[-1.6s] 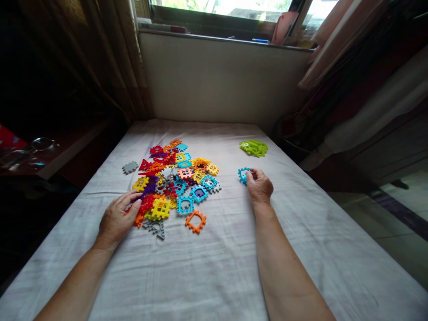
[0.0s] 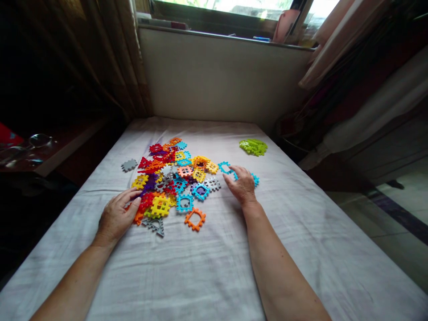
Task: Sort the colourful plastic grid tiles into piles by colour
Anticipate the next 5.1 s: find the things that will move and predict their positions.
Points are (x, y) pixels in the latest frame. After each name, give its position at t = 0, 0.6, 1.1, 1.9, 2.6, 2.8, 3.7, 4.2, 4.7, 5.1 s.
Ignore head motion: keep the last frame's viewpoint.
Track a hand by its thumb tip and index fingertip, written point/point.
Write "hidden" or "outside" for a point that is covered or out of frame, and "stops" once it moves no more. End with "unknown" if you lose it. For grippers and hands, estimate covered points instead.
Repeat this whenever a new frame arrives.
blue square frame tile: (226, 168) (249, 173) (248, 174) hidden hidden hidden hidden hidden hidden hidden
blue round-hole tile: (200, 191) (200, 191) (200, 191) (221, 179) (257, 177) hidden hidden hidden hidden hidden
blue arch frame tile: (185, 203) (185, 203) (185, 203) (185, 203) (185, 203) (185, 203) (217, 178) (255, 177) hidden hidden
right hand: (225, 174)/(227, 168) (248, 173)/(252, 170) (214, 180)/(213, 179) (220, 185)/(219, 174) (253, 175)/(258, 172) (229, 175)/(229, 170) (216, 185)/(215, 174) (251, 180)/(256, 173) (228, 175)/(227, 171) (188, 189)/(187, 184)

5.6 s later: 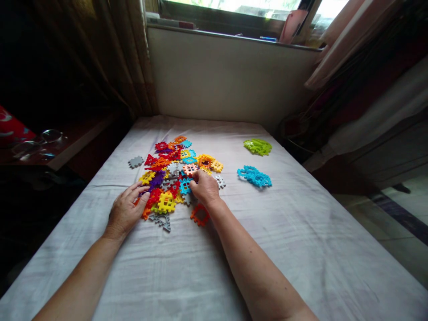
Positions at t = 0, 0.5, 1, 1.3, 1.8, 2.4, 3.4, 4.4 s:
blue grid tile: (186, 185) (238, 184) (243, 185) hidden hidden hidden hidden (244, 186)
solid blue tile: (187, 144) (187, 144) (187, 144) (187, 144) (187, 144) (185, 144) (189, 185) (189, 185)
orange arch frame tile: (200, 214) (200, 214) (197, 208) (190, 210) (178, 225) stops
left hand: (147, 193)/(149, 189) (162, 202)/(164, 191) (201, 227)/(205, 212) (187, 217)/(189, 210) (128, 176)/(131, 175) (134, 180)/(135, 176) stops
right hand: (193, 181)/(192, 180) (244, 181)/(241, 178) (251, 183)/(247, 181) (235, 190)/(230, 189) (206, 163)/(202, 158) (178, 148)/(183, 141) (209, 184)/(199, 174) (267, 163)/(266, 164)

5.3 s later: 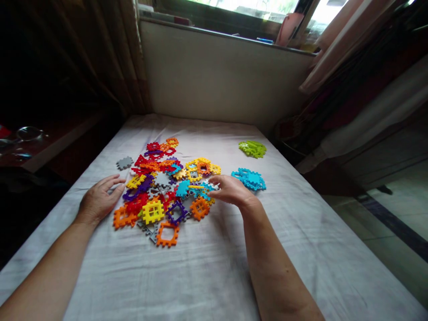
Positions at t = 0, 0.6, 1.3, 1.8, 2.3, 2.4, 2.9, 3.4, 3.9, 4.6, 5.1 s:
solid blue tile: (183, 188) (183, 188) (183, 188) (182, 188) (197, 171) (218, 166) hidden hidden hidden hidden hidden
small blue tile: (207, 190) (213, 178) (241, 185) hidden hidden hidden hidden hidden hidden hidden hidden
blue grid tile: hidden (190, 194) (190, 194) (190, 194) (190, 194) (190, 194) (190, 194) (190, 194) (190, 187) (251, 177) hidden
right hand: (209, 194)/(206, 183) (221, 182)/(218, 185) (248, 181)/(239, 176) (185, 185)/(190, 189) (205, 174)/(204, 176) (225, 168)/(223, 169) (248, 176)/(243, 174) (205, 180)/(204, 181) (195, 184)/(195, 184) (255, 170)/(256, 169) (194, 171)/(192, 171)

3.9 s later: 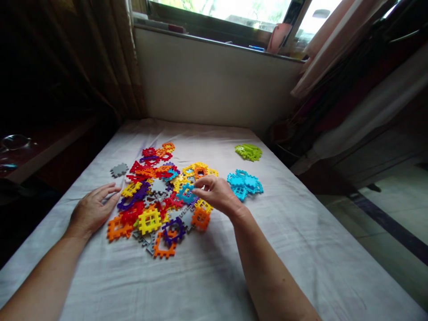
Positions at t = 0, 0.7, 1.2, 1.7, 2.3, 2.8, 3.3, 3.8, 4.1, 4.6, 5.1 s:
blue grid tile: (187, 193) (248, 180) hidden hidden hidden hidden hidden hidden hidden hidden hidden
blue open tile: hidden hidden hidden hidden (189, 174) (190, 170) (245, 174) hidden hidden hidden hidden
blue frame tile: (171, 175) (171, 175) (171, 175) (171, 175) (171, 175) (171, 175) (171, 175) (171, 175) (171, 175) (171, 175) (234, 177)
right hand: (192, 190)/(193, 190) (252, 174)/(253, 173) (191, 177)/(189, 177) (198, 170)/(194, 168) (191, 175)/(195, 173) (195, 168)/(193, 168) (252, 170)/(251, 171) (241, 169)/(238, 169) (193, 174)/(191, 173) (169, 181)/(173, 174) (232, 180)/(235, 171)

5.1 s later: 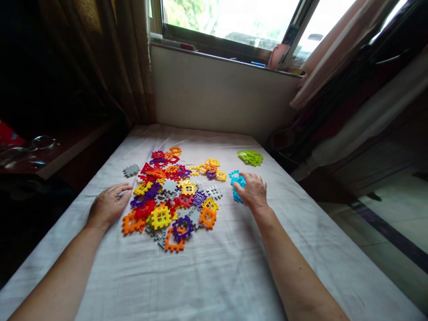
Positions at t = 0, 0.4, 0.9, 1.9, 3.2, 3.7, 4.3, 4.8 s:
solid grey tile: (131, 170) (131, 170) (131, 170) (131, 170) (131, 170) (131, 170) (160, 170) (162, 172)
left hand: (129, 191)/(132, 190) (130, 191)/(132, 191) (130, 192)/(131, 191) (130, 192)/(131, 192) (129, 193)/(128, 186) (130, 191)/(128, 183) (157, 176)/(154, 171) (182, 236)/(177, 209)
right hand: (236, 182)/(239, 174) (233, 196)/(243, 177) (226, 175)/(233, 162) (205, 159)/(204, 155) (161, 163)/(165, 162) (193, 169)/(193, 165) (211, 182)/(209, 174) (202, 238)/(201, 209)

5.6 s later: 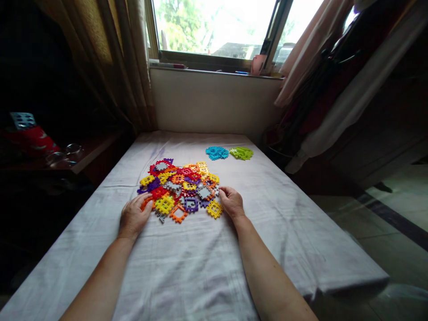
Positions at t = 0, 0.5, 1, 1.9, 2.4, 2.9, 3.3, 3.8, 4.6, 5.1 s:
yellow grid tile: (165, 204) (169, 208) (173, 208) (171, 206) (171, 206) (171, 206) (169, 205) (182, 209) (235, 193) (235, 193)
yellow window tile: (215, 209) (214, 209) (212, 209) (208, 210) (217, 202) (232, 193) (233, 195) (233, 195) hidden hidden
left hand: (150, 200)/(152, 196) (160, 204)/(159, 196) (175, 211)/(173, 194) (150, 198)/(151, 192) (152, 199)/(155, 194) (169, 211)/(166, 199) (168, 209)/(167, 203) (176, 210)/(180, 206) (171, 209)/(172, 202) (169, 208)/(173, 202)
right hand: (220, 190)/(216, 190) (216, 193)/(213, 193) (202, 199)/(198, 193) (203, 208)/(207, 194) (216, 197)/(214, 192) (236, 185)/(238, 180) (216, 191)/(212, 186) (183, 209)/(183, 208) (208, 192)/(206, 187) (200, 200)/(196, 197)

